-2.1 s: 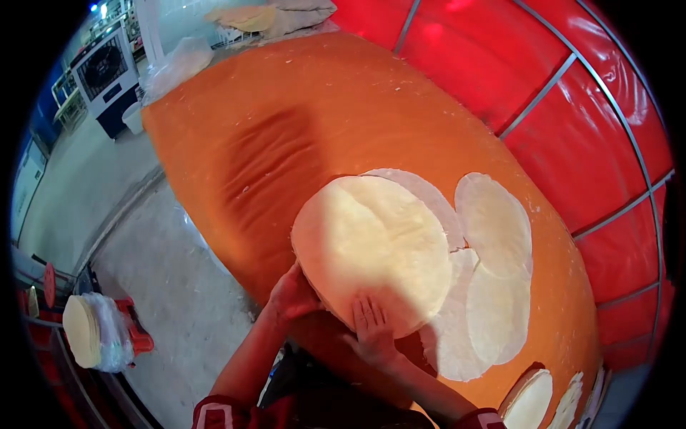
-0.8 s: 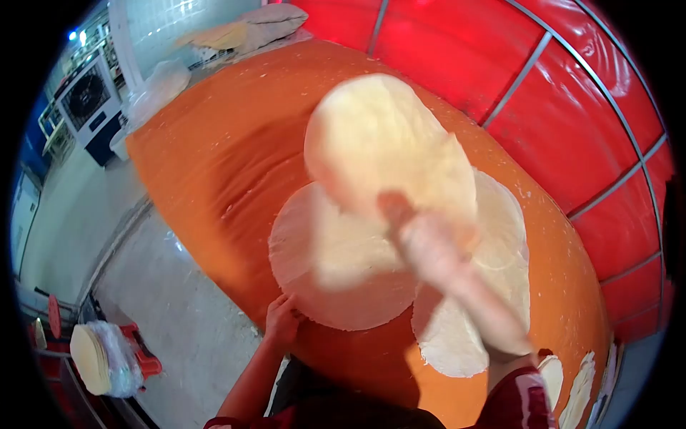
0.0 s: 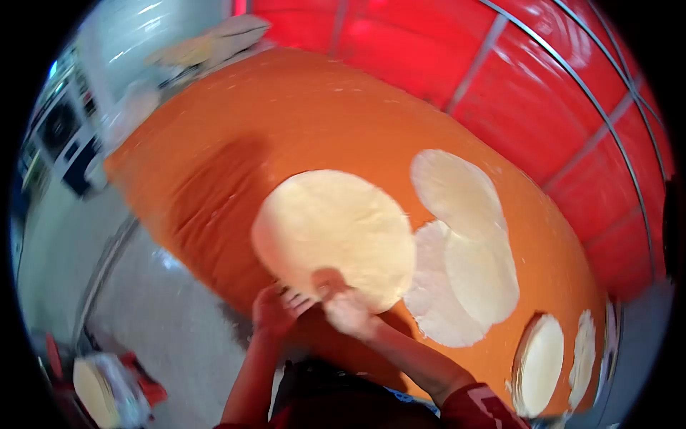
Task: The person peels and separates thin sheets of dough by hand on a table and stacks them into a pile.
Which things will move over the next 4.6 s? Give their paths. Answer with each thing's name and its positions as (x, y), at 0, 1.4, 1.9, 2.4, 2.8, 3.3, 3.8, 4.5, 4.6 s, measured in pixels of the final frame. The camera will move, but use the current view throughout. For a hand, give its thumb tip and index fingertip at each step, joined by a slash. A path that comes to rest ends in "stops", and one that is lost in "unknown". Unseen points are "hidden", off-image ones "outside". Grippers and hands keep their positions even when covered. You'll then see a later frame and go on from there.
bunch of round dough sheets: (334, 238) (550, 207) (465, 188) (465, 188) (521, 162) (508, 246) (511, 249) (501, 258) (490, 275)
left hand: (271, 292)/(287, 280) (431, 209)/(429, 208) (423, 201)/(419, 203) (437, 182)/(437, 187) (453, 235)/(445, 232) (457, 243)/(455, 257) (473, 240)/(481, 256) (407, 270)/(401, 259) (409, 281)/(398, 266)
right hand: (332, 308)/(332, 307) (576, 194)/(572, 193) (459, 204)/(459, 202) (447, 211)/(455, 198) (543, 174)/(542, 173) (520, 269)/(520, 259) (522, 266)/(514, 262) (570, 258)/(563, 249) (555, 273)/(547, 260)

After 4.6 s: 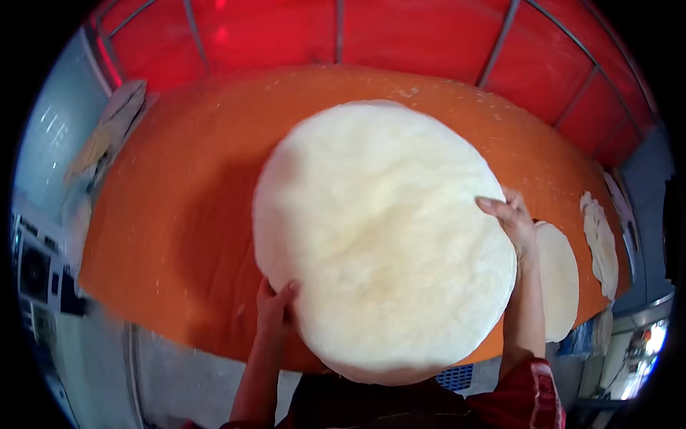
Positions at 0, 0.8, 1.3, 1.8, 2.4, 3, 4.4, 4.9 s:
bunch of round dough sheets: (384, 240) (350, 293) (349, 299) (355, 305) (360, 307) (364, 313) (382, 300) (366, 306)
left hand: (295, 282)/(290, 266) (284, 316)/(289, 299) (278, 339)/(278, 324) (285, 336)/(284, 333) (292, 336)/(281, 332) (303, 325)/(277, 340) (303, 359)/(295, 343) (304, 364)/(294, 346)
right hand: (482, 201)/(468, 184) (430, 308)/(430, 292) (434, 269)/(436, 262) (432, 266)/(432, 260) (427, 260)/(425, 254) (427, 259)/(430, 250) (427, 269)/(426, 254) (418, 266)/(422, 244)

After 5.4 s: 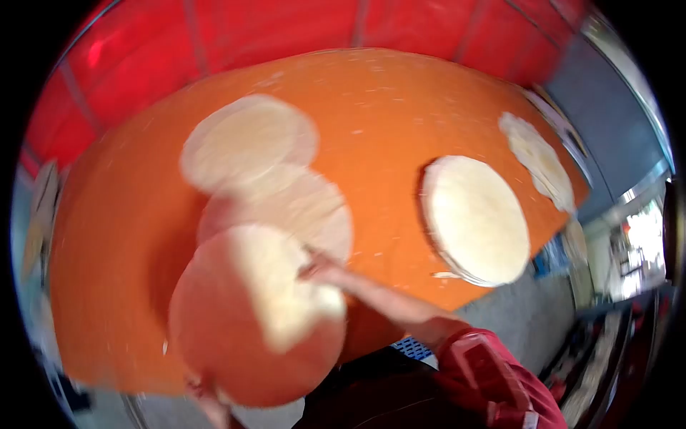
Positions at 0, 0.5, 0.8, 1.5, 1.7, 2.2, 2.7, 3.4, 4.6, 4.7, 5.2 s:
bunch of round dough sheets: (258, 314) (492, 197) (504, 222) (488, 221) (499, 220) (486, 215) (476, 216) stops
left hand: (202, 379)/(202, 370) (411, 186)/(391, 167) (472, 234)/(463, 223) (417, 226)/(409, 213) (457, 203)/(444, 199) (446, 203)/(438, 201) (435, 210)/(421, 208) (440, 205)/(421, 182) (448, 220)/(440, 202) (449, 218)/(441, 203) (439, 215)/(416, 189)
right hand: (301, 272)/(300, 245) (508, 181)/(499, 166) (520, 213)/(515, 203) (522, 226)/(523, 221) (521, 218)/(516, 219) (522, 209)/(515, 207) (537, 227)/(530, 225) (525, 241)/(511, 238) (519, 251)/(521, 248) (518, 254)/(523, 253) (516, 249)/(519, 247)

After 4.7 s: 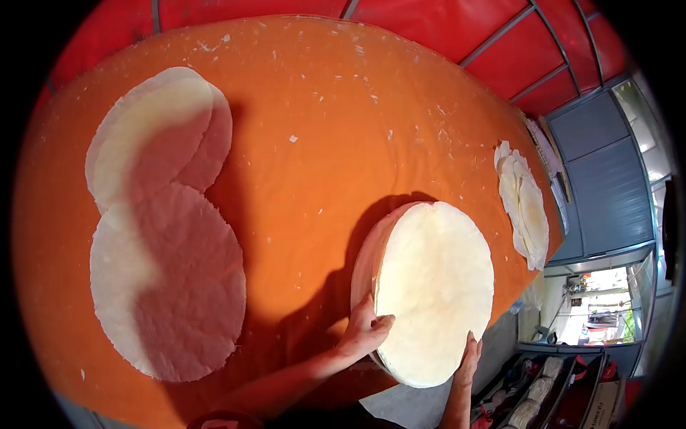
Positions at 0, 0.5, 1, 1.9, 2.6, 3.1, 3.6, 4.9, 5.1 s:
bunch of round dough sheets: (433, 293) (428, 294) (411, 322) hidden hidden hidden hidden hidden hidden
thin round dough sheet: (167, 281) (167, 281) (175, 279) (151, 325) (155, 320) (146, 343) (135, 349) stops
thin round dough sheets: (156, 137) (156, 137) (156, 137) (157, 141) (94, 233) (92, 139) (142, 110) (109, 347) (111, 354)
thin round dough sheet: hidden hidden hidden hidden (135, 249) (118, 216) (118, 216) hidden hidden
left hand: (390, 313)/(386, 286) (377, 304)/(352, 264) (133, 360)/(120, 349) (108, 396)/(111, 393) (108, 396)/(112, 391) (104, 415)/(103, 414) (119, 250)/(122, 251) (114, 407)/(115, 403) (112, 405)/(114, 397)
right hand: (470, 340)/(476, 333) (469, 337)/(474, 329) (298, 340)/(292, 329) (122, 200)/(121, 176) (78, 269)/(81, 264) (62, 227)/(60, 218) (86, 93)/(92, 95) (137, 417)/(121, 407) (143, 425)/(127, 416)

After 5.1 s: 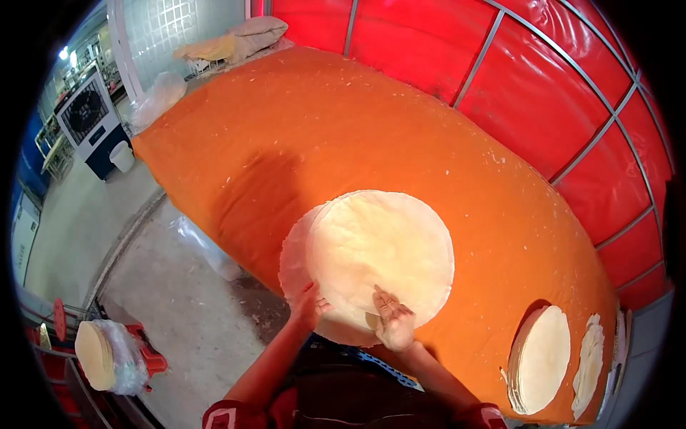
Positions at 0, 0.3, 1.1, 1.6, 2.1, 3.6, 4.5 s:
thin round dough sheets: (381, 260) (377, 261) (360, 268) (434, 243) (417, 287) (545, 367) (549, 365)
left hand: (316, 282)/(324, 280) (319, 279)/(327, 280) (295, 271)/(297, 269) (347, 244)/(343, 235) (360, 257)/(351, 255) (531, 356)/(527, 351) (546, 324)/(541, 326)
right hand: (376, 316)/(374, 299) (357, 320)/(358, 301) (334, 331)/(331, 311) (500, 273)/(500, 258) (465, 311)/(464, 312) (554, 381)/(558, 377) (568, 375)/(557, 377)

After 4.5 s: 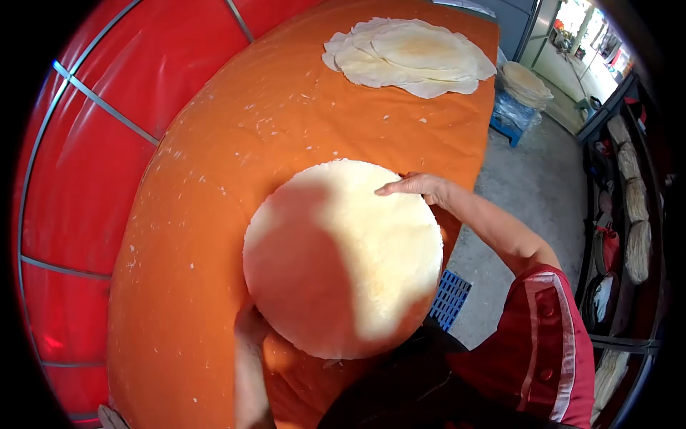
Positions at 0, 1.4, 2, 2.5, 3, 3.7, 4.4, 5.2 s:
thin round dough sheets: (343, 258) (338, 267) (335, 268) (342, 269) (324, 289) (311, 307) (308, 312) (310, 321)
thick stack of dough sheets: (332, 273) (332, 273) (336, 272) (344, 273) (328, 289) (315, 307) (314, 308) (314, 318)
left hand: (257, 297)/(270, 281) (250, 309)/(262, 291) (291, 301)/(258, 299) (300, 322)/(291, 307) (274, 327)/(273, 306) (255, 352)/(267, 338) (271, 371)/(272, 353) (294, 386)/(288, 363)
right hand: (382, 193)/(388, 193) (447, 186)/(423, 194) (419, 197)/(401, 202) (418, 211)/(412, 205) (415, 241)/(404, 231) (434, 241)/(409, 243) (372, 199)/(360, 207) (351, 206)/(342, 214)

